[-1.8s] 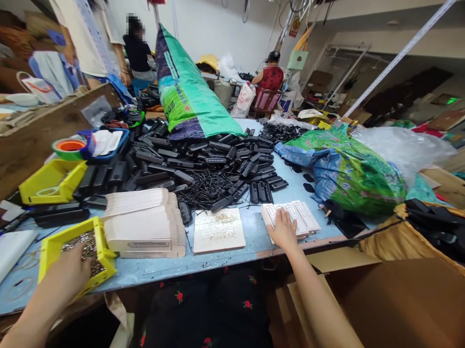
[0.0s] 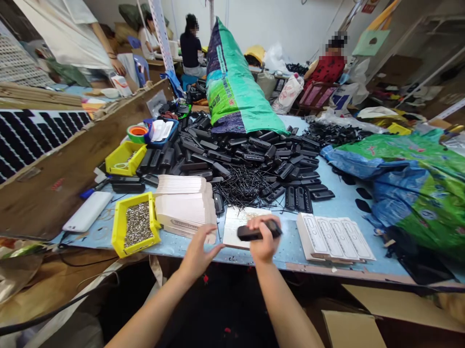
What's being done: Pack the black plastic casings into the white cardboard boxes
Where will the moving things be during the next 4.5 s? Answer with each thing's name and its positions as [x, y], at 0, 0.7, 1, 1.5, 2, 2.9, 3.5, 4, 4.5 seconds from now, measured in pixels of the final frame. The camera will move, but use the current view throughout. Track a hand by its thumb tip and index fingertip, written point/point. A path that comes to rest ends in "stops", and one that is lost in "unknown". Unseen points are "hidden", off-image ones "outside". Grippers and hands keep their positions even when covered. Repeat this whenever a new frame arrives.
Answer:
black plastic casing: [258, 230] [257, 223] [257, 223] [257, 223] [257, 225] [221, 245] hidden hidden hidden
white cardboard box: hidden [200, 247] [204, 250] [214, 250] [203, 261] [218, 246] [224, 240] stops
left hand: [217, 240]/[213, 229] [203, 258]/[214, 245] [210, 283]/[203, 231] [227, 265]/[216, 224] [201, 236]/[199, 222] [225, 258]/[212, 230] [227, 248]/[220, 220] [224, 245]/[223, 229] [227, 242]/[215, 213]
right hand: [258, 224]/[259, 224] [216, 256]/[212, 240] [212, 261]/[217, 261] [225, 250]/[216, 238] [256, 233]/[244, 224] [254, 224]/[246, 214] [258, 217]/[254, 217] [233, 230]/[232, 227] [226, 232]/[220, 225]

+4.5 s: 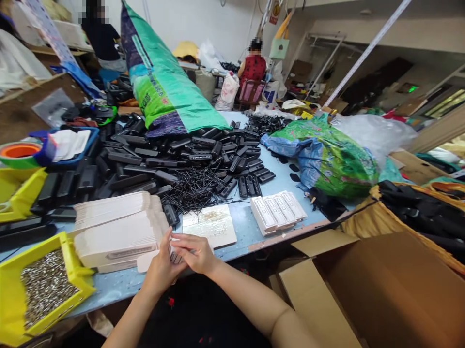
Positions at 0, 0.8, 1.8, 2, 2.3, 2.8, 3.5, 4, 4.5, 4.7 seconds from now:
black plastic casing: [243, 187] [243, 187] [243, 187] [243, 187] [240, 184] [203, 232] [207, 237] [203, 242] [215, 223] [208, 226]
white cardboard box: [177, 253] [248, 203] hidden hidden hidden hidden hidden hidden hidden hidden
white cardboard box: [154, 260] [154, 260] [146, 274] [129, 262] [128, 262] [128, 262] [128, 262] [128, 262] [130, 267] [144, 284]
right hand: [177, 248]/[169, 242] [250, 222]/[255, 202] [168, 265]/[162, 258] [163, 241]/[159, 230] [236, 189]/[240, 183] [209, 224]/[208, 215] [215, 220]/[217, 223] [210, 225]/[212, 227] [213, 212]/[221, 205] [180, 257]/[174, 242]

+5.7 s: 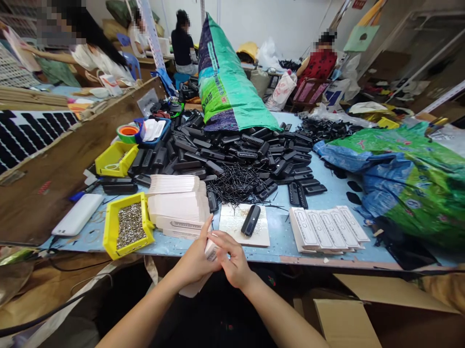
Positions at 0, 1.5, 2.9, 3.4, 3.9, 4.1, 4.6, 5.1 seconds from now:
black plastic casing: [251, 219] [212, 231] hidden hidden hidden hidden hidden hidden
black plastic casing: [294, 194] [294, 194] [294, 194] [294, 194] [298, 177] [249, 218] [243, 226] [262, 233]
white cardboard box: [204, 263] [209, 235] [225, 242] [319, 224] hidden hidden hidden hidden
left hand: [223, 259]/[211, 217] [215, 242]/[208, 221] unknown
right hand: [220, 245]/[209, 234] [265, 210]/[260, 208] [216, 259]/[228, 216] [312, 200]/[316, 195] [287, 189]/[290, 187] [256, 211]/[257, 205] [252, 215]/[252, 215] [248, 224]/[251, 224]

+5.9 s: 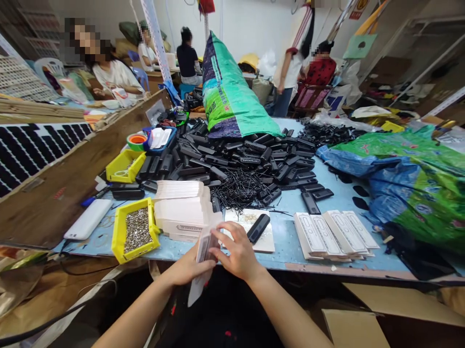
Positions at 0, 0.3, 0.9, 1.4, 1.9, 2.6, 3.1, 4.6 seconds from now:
black plastic casing: [258, 228] [258, 228] [258, 228] [248, 232] [209, 246] hidden hidden hidden
white cardboard box: [203, 261] [209, 249] [211, 261] [204, 238] [210, 247] [211, 237] [212, 236] hidden
left hand: [214, 264]/[219, 239] [209, 266]/[211, 237] [229, 257]/[217, 219] [193, 233]/[198, 228] [213, 255]/[208, 231] [215, 247]/[211, 220] [217, 247]/[212, 231] [145, 225]/[144, 232]
right hand: [213, 253]/[211, 239] [220, 253]/[223, 253] [226, 249]/[217, 235] [245, 235]/[254, 217] [256, 214]/[252, 207] [252, 206]/[249, 205] [219, 225]/[215, 218] [279, 198]/[269, 194]

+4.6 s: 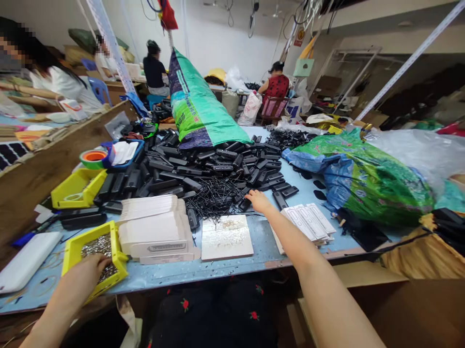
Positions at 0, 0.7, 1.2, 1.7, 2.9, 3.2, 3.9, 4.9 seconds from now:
black plastic casing: [246, 202] [220, 236] [220, 240] [229, 242] [228, 233] [228, 233] [228, 233] [209, 247]
white cardboard box: [166, 249] [166, 249] [166, 249] [166, 249] [163, 294] [176, 293] [188, 275] [182, 255]
left hand: [108, 255]/[107, 263] [196, 255]/[194, 252] [201, 257]/[187, 259] [191, 263]/[185, 251] [177, 277]/[190, 264] [177, 267]/[196, 276] [203, 274]/[184, 234] [187, 266]/[171, 248]
right hand: [253, 200]/[244, 198] [225, 226]/[227, 225] [227, 226]/[231, 225] [223, 236]/[226, 235] [181, 286]/[180, 281] [182, 270]/[179, 254] [194, 268]/[185, 255] [194, 269]/[203, 236]

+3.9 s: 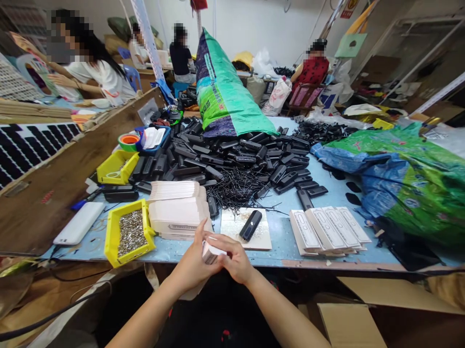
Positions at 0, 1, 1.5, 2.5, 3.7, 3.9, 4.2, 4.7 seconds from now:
black plastic casing: [251, 225] [232, 237] [195, 241] hidden hidden hidden hidden hidden
white cardboard box: [208, 258] [202, 239] [196, 242] [208, 240] [357, 221] hidden hidden hidden
left hand: [222, 260]/[206, 220] [208, 250]/[193, 231] [206, 246]/[193, 227] [214, 246]/[210, 228] [250, 244]/[246, 227] [304, 224]/[292, 219] unknown
right hand: [217, 254]/[208, 240] [217, 255]/[227, 225] [278, 205]/[276, 205] [209, 231]/[204, 223] [343, 213]/[348, 208] unknown

